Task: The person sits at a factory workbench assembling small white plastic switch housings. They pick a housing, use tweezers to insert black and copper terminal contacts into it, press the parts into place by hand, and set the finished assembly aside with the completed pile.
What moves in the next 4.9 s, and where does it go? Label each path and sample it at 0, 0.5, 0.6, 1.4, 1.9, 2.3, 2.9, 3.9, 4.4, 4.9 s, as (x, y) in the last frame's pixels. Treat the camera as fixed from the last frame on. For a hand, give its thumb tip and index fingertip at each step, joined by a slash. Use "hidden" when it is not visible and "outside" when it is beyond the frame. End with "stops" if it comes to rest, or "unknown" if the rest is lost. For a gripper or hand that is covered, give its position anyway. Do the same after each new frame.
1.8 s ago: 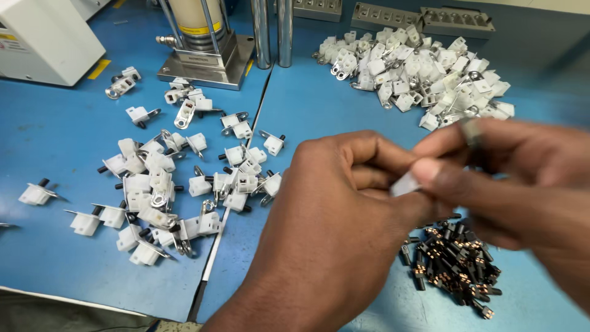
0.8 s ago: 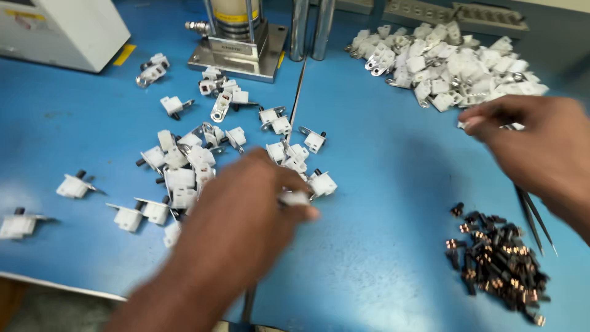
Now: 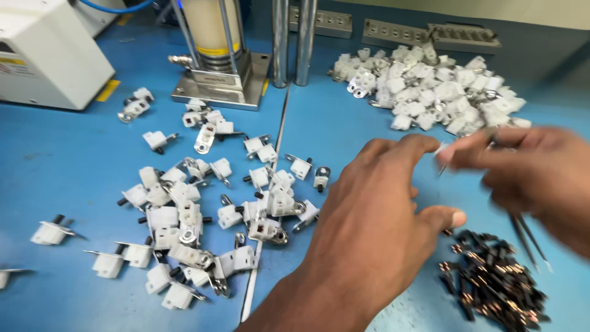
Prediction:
metal tweezers: (489, 141) (466, 206) (465, 209) (554, 207) outside (578, 204) (486, 89) (469, 149) (474, 259) outside
white switch housing: (442, 153) (427, 229) (431, 224) (458, 252) (463, 318) (485, 251) (427, 155) hidden hidden hidden
white switch housing: hidden hidden hidden hidden hidden hidden hidden (417, 164) (416, 264) (490, 190)
black and copper contact: hidden hidden hidden hidden (476, 313) (499, 247) hidden hidden hidden hidden
left hand: (457, 213)/(433, 144) (448, 256)/(428, 232) (451, 250)/(433, 230) (483, 278)/(467, 266) outside/(479, 331) (532, 297)/(483, 267) (459, 171)/(433, 151) (394, 208)/(390, 153) (430, 290)/(418, 264) (523, 197)/(505, 195)
right hand: (433, 169)/(435, 163) (453, 232)/(453, 218) (443, 229)/(440, 211) (500, 233)/(491, 225) outside outside (526, 59)/(488, 54) (441, 177)/(441, 166) (468, 283)/(475, 274) (524, 170)/(528, 180)

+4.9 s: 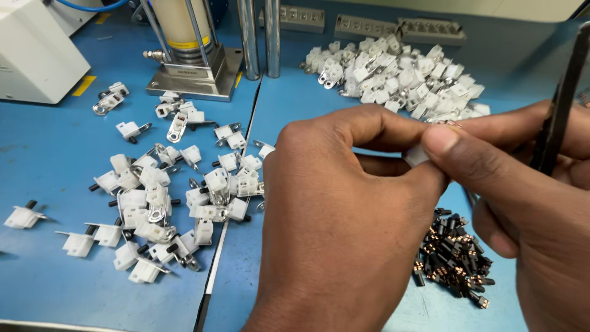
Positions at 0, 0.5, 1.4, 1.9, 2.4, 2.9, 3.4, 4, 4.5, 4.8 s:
metal tweezers: (560, 106) (471, 115) (466, 100) (444, 128) (440, 197) (491, 138) (473, 137) (427, 135) (369, 79) (471, 133)
white switch housing: (418, 155) (363, 190) (403, 186) hidden hidden hidden hidden hidden hidden hidden
white switch housing: hidden hidden hidden (443, 136) (338, 237) (319, 199) (351, 188) (398, 162) hidden hidden
black and copper contact: (446, 124) (367, 183) hidden hidden hidden hidden hidden hidden hidden hidden
black and copper contact: hidden hidden hidden hidden hidden (395, 169) (366, 184) hidden hidden hidden
left hand: (441, 157)/(432, 159) (373, 199)/(371, 183) (421, 187)/(415, 180) (331, 139)/(315, 126) (355, 247)/(351, 234) (337, 223)/(335, 191) (378, 201)/(367, 186) (409, 167)/(411, 160) (268, 144)/(252, 111) (405, 143)/(391, 122)
right hand: (454, 139)/(462, 150) (433, 149)/(438, 154) (438, 87)/(402, 104) (437, 153)/(460, 144) (424, 227)/(439, 211) (427, 190)/(407, 177) (444, 100)/(422, 107) (447, 24)/(387, 59) (364, 91)/(371, 78) (428, 167)/(428, 171)

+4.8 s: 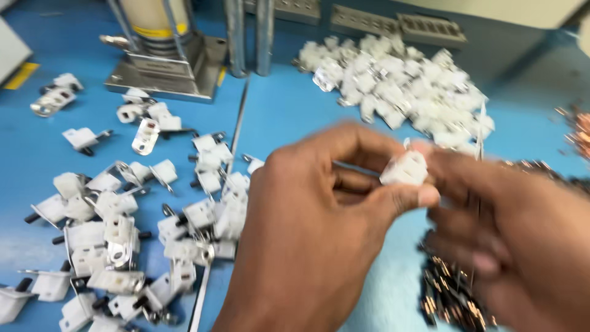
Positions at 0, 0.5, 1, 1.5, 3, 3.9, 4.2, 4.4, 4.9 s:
metal tweezers: (480, 152) (461, 207) (462, 190) (463, 165) (440, 143) (455, 296) (569, 231) (539, 210) (563, 168)
white switch housing: (405, 170) (356, 291) (409, 223) (412, 217) hidden hidden hidden hidden hidden
white switch housing: hidden hidden hidden hidden (372, 176) (381, 304) (408, 301) (433, 267) (417, 267)
black and copper contact: hidden hidden (463, 151) (422, 213) hidden hidden hidden hidden hidden
black and copper contact: hidden hidden hidden hidden hidden hidden (458, 235) (434, 221) (438, 264)
left hand: (431, 183)/(407, 147) (362, 314)/(362, 299) (438, 248)/(419, 228) (434, 237)/(416, 217) (398, 213)/(364, 163) outside/(377, 303) outside/(423, 304) (483, 297)/(444, 284) (448, 305)/(422, 281)
right hand: (432, 187)/(430, 189) (445, 230)/(433, 207) (477, 153)/(451, 170) (443, 160)/(431, 157) (388, 172)/(395, 168) (427, 315)/(444, 294) (455, 265)/(459, 252) (468, 246)/(467, 223) (576, 81)/(527, 84)

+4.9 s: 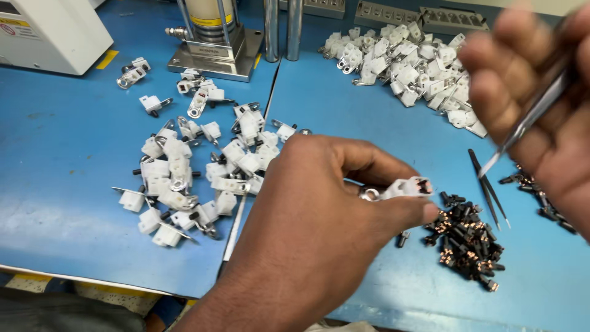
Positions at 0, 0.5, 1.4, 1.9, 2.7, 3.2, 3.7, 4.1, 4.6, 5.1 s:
metal tweezers: (535, 111) (452, 126) (404, 86) (391, 62) (421, 220) (525, 133) (531, 123) (453, 92) (455, 149) (457, 184)
white switch housing: (407, 190) (371, 182) (376, 130) hidden hidden hidden hidden hidden hidden hidden
white switch housing: hidden hidden hidden hidden (358, 203) (386, 163) (377, 157) (407, 140) (244, 133) hidden
black and copper contact: (423, 186) (388, 178) hidden hidden hidden hidden hidden hidden hidden hidden
black and copper contact: hidden hidden hidden hidden hidden (420, 144) (377, 154) hidden hidden hidden
left hand: (426, 211)/(412, 206) (387, 202)/(377, 187) (392, 138)/(386, 122) (234, 144)/(224, 115) (365, 217)/(359, 214) (397, 175)/(398, 170) (409, 157)/(396, 153) (415, 152)/(407, 152) (238, 151)/(222, 143) (412, 205)/(402, 203)
right hand: (540, 35)/(505, 42) (497, 22)/(458, 33) (424, 38)/(381, 76) (397, 91)/(397, 68) (406, 238)/(424, 238) (429, 147)/(429, 142) (532, 23)/(484, 46) (478, 37)/(436, 56) (387, 98)/(396, 79) (402, 219)/(398, 189)

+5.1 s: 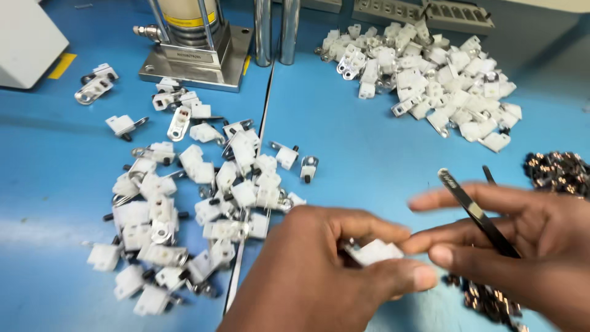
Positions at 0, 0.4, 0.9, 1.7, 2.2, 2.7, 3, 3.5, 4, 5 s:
metal tweezers: (479, 217) (426, 258) (534, 199) (531, 259) (372, 83) (471, 274) (582, 163) (505, 198) (555, 156) (469, 96)
white switch housing: (377, 254) (367, 255) (390, 269) (450, 231) hidden hidden hidden hidden hidden hidden
white switch housing: hidden hidden hidden hidden (369, 93) (404, 261) (410, 268) (431, 278) (492, 215) hidden
black and copper contact: hidden hidden hidden hidden hidden hidden (495, 199) (499, 203) (507, 210) hidden
left hand: (447, 268)/(426, 249) (409, 273)/(404, 250) (406, 327)/(399, 272) (505, 261)/(484, 242) (250, 151)/(216, 114) (433, 287)/(412, 267) (428, 312)/(403, 274) (463, 314)/(445, 273) (531, 259)/(480, 250) (449, 207)/(417, 192)
right hand: (419, 255)/(410, 216) (425, 278)/(438, 265) (461, 258)/(468, 237) (573, 139)/(437, 162) (377, 104)/(378, 84) (463, 287)/(453, 263) (466, 230)/(464, 208) (469, 246)/(469, 237) outside/(558, 122) (450, 132)/(420, 98)

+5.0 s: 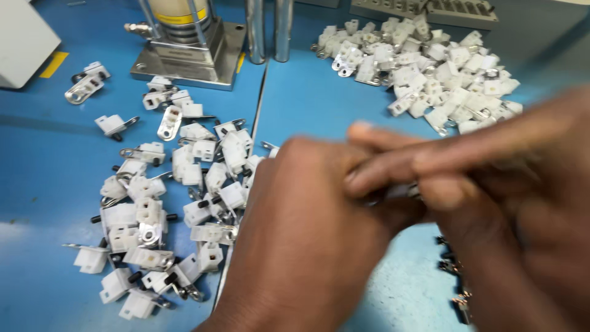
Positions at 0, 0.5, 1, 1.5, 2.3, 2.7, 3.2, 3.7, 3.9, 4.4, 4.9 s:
metal tweezers: (469, 93) (447, 77) (457, 229) outside outside (536, 202) (500, 202) outside (383, 28) (412, 43) (483, 224)
black tweezers: (498, 197) (498, 197) (498, 197) (498, 197) (498, 197) (498, 197) (498, 197) (37, 107) outside stops
white switch housing: hidden (405, 114) (408, 225) (466, 208) (456, 259) (457, 245) (316, 191) (319, 215) (307, 207) hidden hidden
white switch housing: hidden hidden hidden hidden hidden hidden hidden hidden hidden (370, 92) (406, 252)
black and copper contact: hidden hidden hidden (481, 181) (468, 255) hidden hidden hidden hidden hidden hidden
left hand: (438, 212)/(407, 195) (318, 117)/(286, 71) (426, 249)/(408, 236) (495, 230)/(470, 202) (472, 303)/(452, 262) (482, 272)/(463, 248) (326, 214)/(323, 207) (329, 233)/(323, 208) (308, 225)/(305, 213) (382, 135)/(349, 115) (421, 275)/(405, 262)
right hand: (438, 135)/(408, 98) (411, 123)/(416, 107) (447, 256)/(459, 245) (540, 198)/(511, 184) outside outside/(518, 94) (455, 201)/(462, 205) (222, 52)/(238, 32) (375, 65)/(388, 47) (388, 112)/(400, 94) (461, 262)/(472, 250)

